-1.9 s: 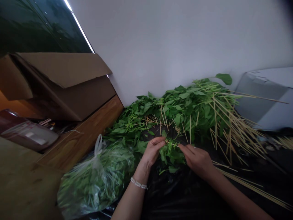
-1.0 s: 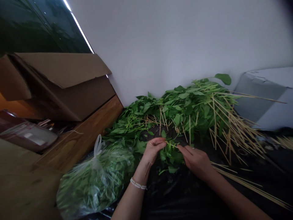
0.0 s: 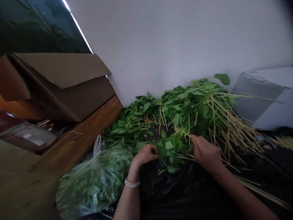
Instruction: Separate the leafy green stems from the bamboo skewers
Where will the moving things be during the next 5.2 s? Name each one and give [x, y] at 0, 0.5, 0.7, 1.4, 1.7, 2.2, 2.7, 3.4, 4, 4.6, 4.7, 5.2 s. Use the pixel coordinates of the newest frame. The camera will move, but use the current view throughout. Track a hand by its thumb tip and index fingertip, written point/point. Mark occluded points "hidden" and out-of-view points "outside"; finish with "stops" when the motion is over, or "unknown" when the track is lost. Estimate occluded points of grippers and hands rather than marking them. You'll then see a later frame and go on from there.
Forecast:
bamboo skewer with leafy greens: [183, 133] [181, 134] [181, 135] [172, 145] stops
leafy green stem: [159, 153] [158, 143] [156, 137] [164, 142] [165, 143] [166, 144] [167, 144] hidden hidden hidden hidden hidden
leafy green stem: hidden hidden hidden hidden hidden hidden hidden [149, 149] [150, 143] [164, 152] [164, 155] [164, 159]
left hand: [160, 157]/[156, 155] [155, 143]/[155, 141] [154, 138]/[153, 138] [165, 144]/[162, 138] [164, 144]/[162, 140] [165, 143]/[164, 142] [165, 142]/[165, 139] [145, 153]/[149, 149] [151, 140]/[152, 137] [163, 148]/[166, 139] [163, 147]/[166, 140] [158, 147]/[163, 137]
right hand: [194, 141]/[189, 136] [192, 143]/[187, 137] [191, 144]/[186, 138] [185, 152]/[177, 146] [186, 152]/[177, 146] [185, 152]/[177, 146] [185, 152]/[178, 146] [186, 150]/[180, 144] [186, 149]/[180, 143] [186, 150]/[179, 144] stops

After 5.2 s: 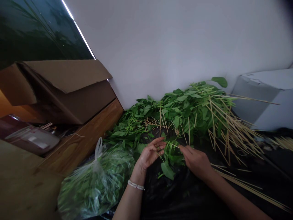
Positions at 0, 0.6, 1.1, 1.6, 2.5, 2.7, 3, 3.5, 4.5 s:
left hand: [159, 149]/[163, 139] [157, 139]/[154, 133] [156, 144]/[155, 134] [160, 144]/[157, 135] [163, 144]/[161, 141] [164, 145]/[164, 142] [166, 146]/[165, 143] [164, 144]/[166, 143] [160, 158]/[159, 158]

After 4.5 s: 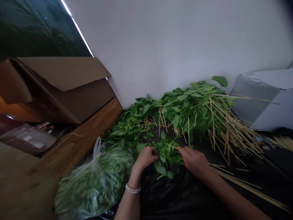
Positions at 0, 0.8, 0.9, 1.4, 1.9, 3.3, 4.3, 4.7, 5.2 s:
leafy green stem: [160, 159] [160, 148] [160, 148] [159, 144] [164, 147] [164, 148] hidden hidden hidden
left hand: [159, 157]/[158, 157] [160, 144]/[159, 143] [160, 144]/[159, 143] [158, 141]/[157, 141] [164, 146]/[164, 143] [165, 146]/[164, 145] [145, 138]/[147, 137] [142, 145]/[143, 144] [150, 150]/[152, 148]

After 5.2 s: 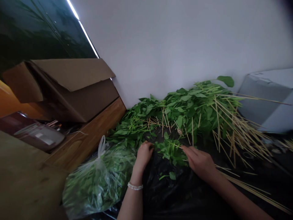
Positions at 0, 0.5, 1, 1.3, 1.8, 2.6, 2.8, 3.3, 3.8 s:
leafy green stem: [153, 146] [155, 145] [160, 143] [163, 144] [167, 146] [168, 146] [169, 147] hidden hidden
left hand: [152, 150]/[154, 148] [154, 147]/[155, 146] [159, 140]/[158, 141] [163, 143]/[162, 142] [168, 146]/[166, 145] [168, 146]/[168, 144] [168, 147]/[170, 141] [169, 148]/[167, 137] [150, 151]/[153, 149]

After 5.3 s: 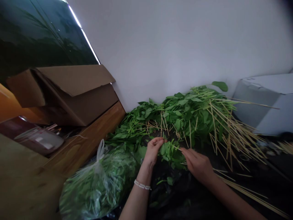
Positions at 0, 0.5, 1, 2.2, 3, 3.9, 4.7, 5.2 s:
bamboo skewer with leafy greens: [174, 147] [173, 150] [173, 150] [173, 149] [174, 150] [170, 145] [179, 118] [185, 102]
leafy green stem: [163, 143] [160, 144] [165, 145] [166, 146] [169, 149] hidden hidden hidden
left hand: [164, 140]/[163, 139] [161, 140]/[161, 140] [165, 142]/[165, 142] [165, 142]/[168, 144] [173, 150]/[172, 147] [163, 143]/[161, 140] [195, 193]/[197, 181] [195, 198]/[198, 182]
right hand: [185, 155]/[180, 149] [185, 157]/[178, 151] [184, 158]/[177, 152] [185, 157]/[178, 151] [184, 157]/[178, 153] [188, 153]/[182, 147] [196, 134]/[193, 135] [197, 120]/[194, 122]

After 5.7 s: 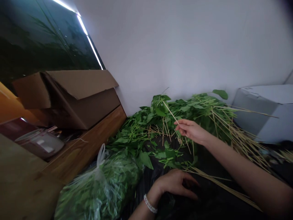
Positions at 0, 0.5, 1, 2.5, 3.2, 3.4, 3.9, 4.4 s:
bamboo skewer with leafy greens: [165, 105] [163, 113] hidden hidden hidden hidden hidden hidden
small heap of loose leaf scraps: [168, 156] [168, 156] [168, 156] [176, 163] [173, 175] [176, 175] [180, 177] [174, 176]
left hand: [200, 204]/[201, 187] [200, 202]/[200, 187] [197, 199]/[200, 188] [166, 147]/[171, 149] [159, 148]/[160, 149] [162, 150]/[162, 150] [191, 170]/[184, 152] [163, 166]/[172, 160]
right hand: [178, 125]/[175, 124] [164, 124]/[163, 120] [190, 146]/[185, 146] [187, 158]/[182, 155] [186, 179]/[190, 185] [192, 181]/[198, 187] [197, 185]/[200, 187] [200, 187]/[203, 188]

